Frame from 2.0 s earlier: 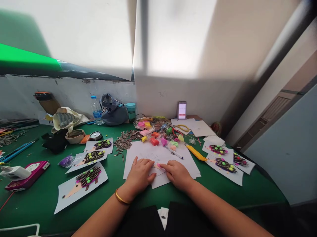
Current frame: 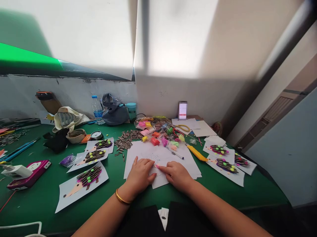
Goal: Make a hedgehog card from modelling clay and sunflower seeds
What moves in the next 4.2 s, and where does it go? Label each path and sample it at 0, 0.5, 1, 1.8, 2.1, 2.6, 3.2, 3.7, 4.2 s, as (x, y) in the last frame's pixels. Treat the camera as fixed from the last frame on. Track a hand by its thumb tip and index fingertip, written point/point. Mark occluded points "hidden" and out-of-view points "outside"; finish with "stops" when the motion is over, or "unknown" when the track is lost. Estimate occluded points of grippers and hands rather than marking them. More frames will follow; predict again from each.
pink clay modelling tool: (158, 167) (160, 165) (167, 162) (166, 166) (166, 166) (166, 169) (165, 171) (167, 171) (167, 174)
right hand: (166, 172)/(158, 167) (167, 171)/(160, 166) (169, 167)/(164, 162) (167, 165)/(162, 164) (167, 167)/(164, 167) (166, 169)/(162, 169) (168, 171)/(164, 172) (169, 173)/(166, 173) (169, 176)/(166, 175)

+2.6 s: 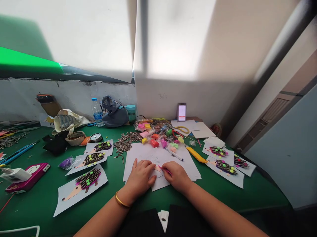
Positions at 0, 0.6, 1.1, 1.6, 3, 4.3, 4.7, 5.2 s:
left hand: (153, 177)/(157, 168) (154, 177)/(158, 168) (154, 176)/(157, 165) (154, 176)/(156, 165) (155, 178)/(157, 162) (157, 178)/(156, 162) (145, 167)/(147, 159) (153, 176)/(154, 163)
right hand: (165, 171)/(162, 171) (167, 173)/(164, 174) (168, 175)/(165, 175) (168, 178)/(166, 177) (169, 172)/(164, 171) (167, 170)/(162, 166) (165, 175)/(160, 174) (166, 171)/(163, 168)

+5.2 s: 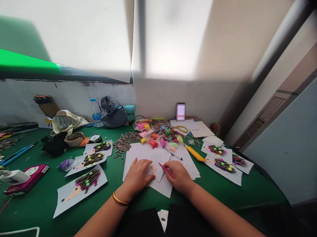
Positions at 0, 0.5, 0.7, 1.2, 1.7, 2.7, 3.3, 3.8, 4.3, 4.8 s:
left hand: (153, 176)/(153, 163) (145, 170)/(150, 158) (147, 168)/(149, 159) (152, 175)/(151, 159) (152, 174)/(151, 159) (148, 171)/(154, 160) stops
right hand: (165, 170)/(163, 168) (167, 167)/(163, 163) (168, 168)/(164, 165) (167, 168)/(164, 168) (166, 167)/(161, 166) (161, 166)/(156, 165) stops

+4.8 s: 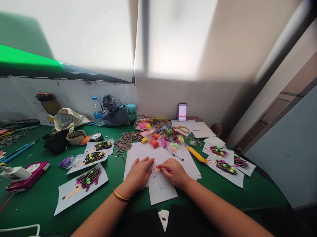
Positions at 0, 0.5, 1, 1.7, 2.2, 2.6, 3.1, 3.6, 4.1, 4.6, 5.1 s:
pink clay modelling tool: (164, 168) (166, 169) (167, 169) (168, 169) (169, 167) (173, 167) (172, 165) (173, 165) (167, 161) (167, 162) (164, 160)
white card with hedgehog sketch and clay face: (160, 180) (160, 180) (160, 181) (160, 180) (160, 181) (160, 180) (160, 180) (160, 172) stops
right hand: (163, 169)/(157, 167) (166, 169)/(159, 169) (167, 169)/(160, 168) (168, 169)/(161, 169) (169, 167)/(163, 166) (170, 166)/(164, 161) (170, 165)/(165, 161) (171, 166)/(165, 163) (168, 168)/(162, 161) (164, 174)/(161, 157) (167, 170)/(161, 161)

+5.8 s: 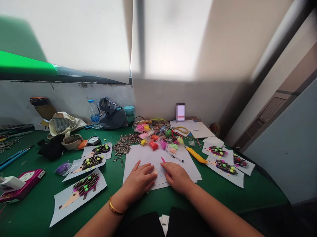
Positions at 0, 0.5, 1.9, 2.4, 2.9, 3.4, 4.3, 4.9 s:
left hand: (152, 181)/(158, 177) (152, 182)/(158, 176) (153, 180)/(158, 176) (153, 181)/(158, 171) (154, 181)/(156, 168) (155, 182)/(156, 166) (154, 180)/(157, 173) (153, 178)/(157, 175)

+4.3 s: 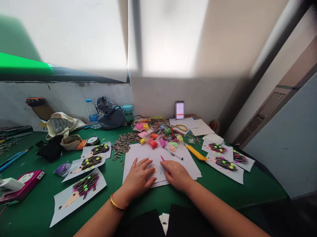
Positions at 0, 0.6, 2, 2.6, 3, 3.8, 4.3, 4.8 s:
pink clay modelling tool: (164, 163) (165, 163) (165, 163) (165, 163) (165, 163) (165, 163) (165, 163) (169, 155)
left hand: (154, 178)/(156, 171) (153, 176)/(157, 173) (154, 181)/(158, 170) (153, 177)/(157, 171) (153, 177)/(157, 171) (150, 174)/(152, 171) (150, 172)/(151, 161) (149, 171)/(151, 160)
right hand: (166, 172)/(160, 163) (167, 172)/(160, 163) (166, 172)/(159, 163) (166, 172)/(159, 163) (166, 172)/(160, 163) (166, 172)/(160, 163) (166, 172)/(159, 163) (175, 164)/(167, 161)

